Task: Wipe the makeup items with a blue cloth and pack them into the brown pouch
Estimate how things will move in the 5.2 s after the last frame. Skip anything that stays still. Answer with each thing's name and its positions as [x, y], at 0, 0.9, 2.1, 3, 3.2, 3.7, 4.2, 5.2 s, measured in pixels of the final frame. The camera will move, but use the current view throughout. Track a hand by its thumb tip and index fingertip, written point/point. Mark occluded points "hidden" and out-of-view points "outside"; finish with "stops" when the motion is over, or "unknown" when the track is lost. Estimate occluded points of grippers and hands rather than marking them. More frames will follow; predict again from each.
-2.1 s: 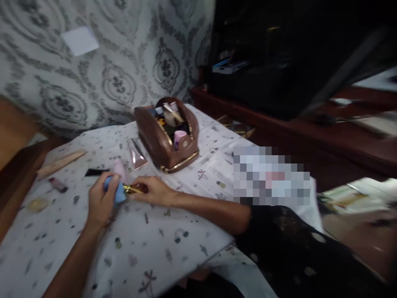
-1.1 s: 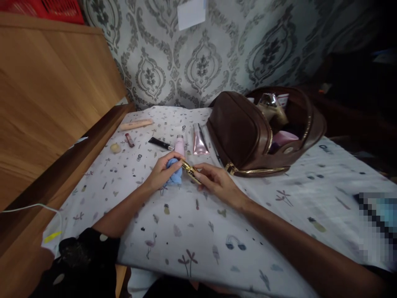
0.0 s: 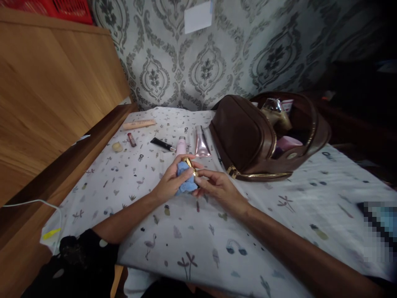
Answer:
blue cloth: [186, 178] [187, 189] [184, 186] [185, 183] [183, 187] [184, 183] [182, 185] [189, 185]
gold cosmetic tubes: [192, 168] [189, 191] [196, 183] [197, 183] [197, 180] [197, 180] [198, 179] [211, 180]
left hand: [195, 167]/[195, 160] [193, 171]/[195, 170] [195, 170]/[197, 172] [195, 170]/[196, 170] [193, 169]/[197, 170] [195, 170]/[196, 169] [194, 170]/[197, 169] [202, 168]/[202, 170]
right hand: [193, 178]/[189, 180] [192, 183]/[191, 178] [199, 174]/[199, 172] [198, 173]/[199, 174] [199, 173]/[195, 169] [197, 174]/[197, 174] [199, 175]/[195, 167] [216, 170]/[208, 169]

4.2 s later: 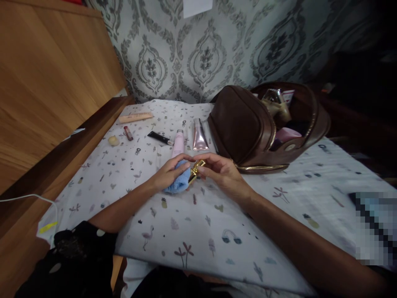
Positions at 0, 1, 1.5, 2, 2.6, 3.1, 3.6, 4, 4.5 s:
blue cloth: [179, 178] [186, 177] [209, 156] [235, 131] [237, 130] [241, 128] [235, 132] stops
gold cosmetic tubes: [195, 171] [208, 172] outside [288, 100] hidden hidden hidden hidden [261, 118]
left hand: [192, 162]/[194, 162] [200, 160]/[200, 162] [245, 136]/[279, 127] [240, 141]/[264, 136] [247, 139]/[260, 141] [238, 140]/[274, 132] [239, 143]/[264, 138] stops
right hand: [196, 167]/[193, 160] [213, 161]/[206, 161] outside [295, 93]/[288, 88] [265, 124]/[253, 124] [265, 124]/[257, 124] [265, 126]/[259, 126] [253, 121]/[250, 123] [263, 107]/[261, 114]

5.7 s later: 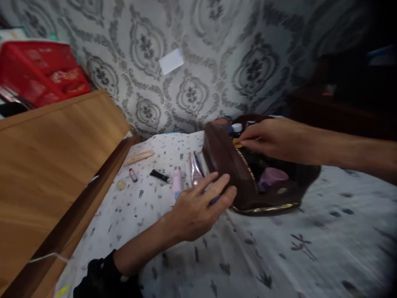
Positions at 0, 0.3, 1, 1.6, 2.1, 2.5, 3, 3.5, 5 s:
blue cloth: [212, 199] [173, 196] [122, 192] [162, 220] [190, 215] [184, 213] [189, 220] [181, 218] [192, 225]
yellow makeup sponge: [121, 185] [121, 185] [141, 191] [168, 199] [197, 200] [196, 206] [197, 206] [191, 218] [197, 206]
left hand: [213, 201]/[230, 189] [170, 198]/[180, 187] [121, 187]/[119, 185] [166, 205]/[165, 191] [194, 205]/[198, 196] [183, 196]/[189, 198] [192, 205]/[196, 202] [185, 198]/[187, 205] [193, 209]/[196, 195]
right hand: [240, 144]/[239, 150] [231, 162]/[222, 160] [180, 228]/[176, 231] [189, 219]/[182, 209] [204, 206]/[196, 206] [195, 212]/[194, 198] [192, 215]/[193, 200] [189, 228]/[185, 214] [197, 205]/[198, 208]

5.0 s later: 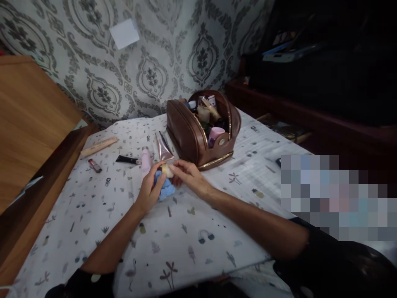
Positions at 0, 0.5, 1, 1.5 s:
blue cloth: [165, 186] [158, 186] [159, 188] [175, 162]
yellow makeup sponge: [167, 171] [167, 173] [168, 177] [191, 163]
left hand: [165, 172]/[166, 163] [157, 169]/[161, 165] [160, 169]/[162, 169] [176, 143]/[181, 139]
right hand: [167, 167]/[169, 171] [164, 180]/[164, 170] [161, 188]/[163, 174] [190, 175]/[187, 157]

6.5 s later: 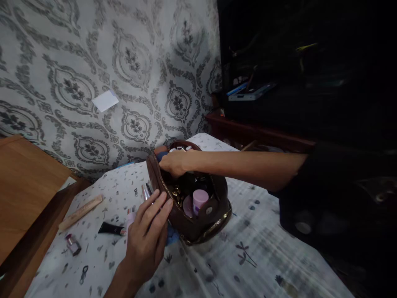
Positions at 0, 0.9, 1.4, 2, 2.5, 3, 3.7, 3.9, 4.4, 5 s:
blue cloth: [172, 235] [172, 231] [170, 240] [129, 266] [116, 261] [123, 263] [116, 251] [115, 252] outside outside
black tube with silver cap: [112, 229] [112, 229] [112, 229] [112, 229] [112, 229] [112, 229] [101, 238] [104, 240] [119, 258] [138, 275]
pale pink tube: [130, 219] [130, 219] [130, 219] [130, 219] [130, 219] [136, 239] [135, 239] [134, 239] [131, 235] [131, 235]
left hand: [161, 220]/[172, 201] [160, 219]/[172, 202] [163, 223]/[170, 201] [122, 254]/[130, 237] [113, 248]/[118, 237] [117, 248]/[125, 239] [106, 250]/[116, 233] [106, 249]/[116, 239] [120, 279]/[132, 260] [113, 278]/[120, 262]
right hand: [174, 178]/[165, 174] [187, 167]/[187, 172] unknown

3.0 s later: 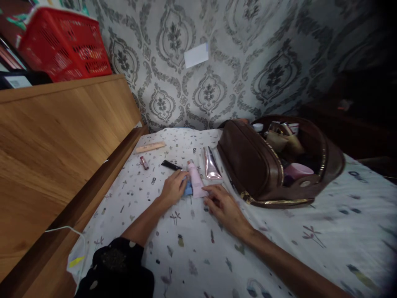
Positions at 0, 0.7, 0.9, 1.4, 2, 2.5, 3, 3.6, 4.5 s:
blue cloth: [187, 189] [179, 180] [178, 181] [198, 208] [191, 208] [181, 196] [176, 193] [181, 197] [180, 196]
black tube with silver cap: [172, 166] [165, 169] [167, 171] [184, 184] [198, 200] [194, 194] [195, 191] [200, 194] [201, 194]
left hand: [185, 178]/[190, 175] [173, 176]/[180, 170] [174, 175]/[180, 173] [191, 194]/[202, 188] [190, 190]/[194, 185] [183, 179]/[183, 179] [177, 177]/[177, 178] [182, 181]/[182, 183] [181, 181]/[180, 183]
right hand: [206, 197]/[200, 192] [210, 199]/[202, 194] [210, 198]/[202, 193] [207, 193]/[202, 192] [210, 208]/[210, 207] [214, 207]/[211, 198] [214, 203]/[212, 199] [220, 199]/[222, 203] [221, 198]/[227, 213]

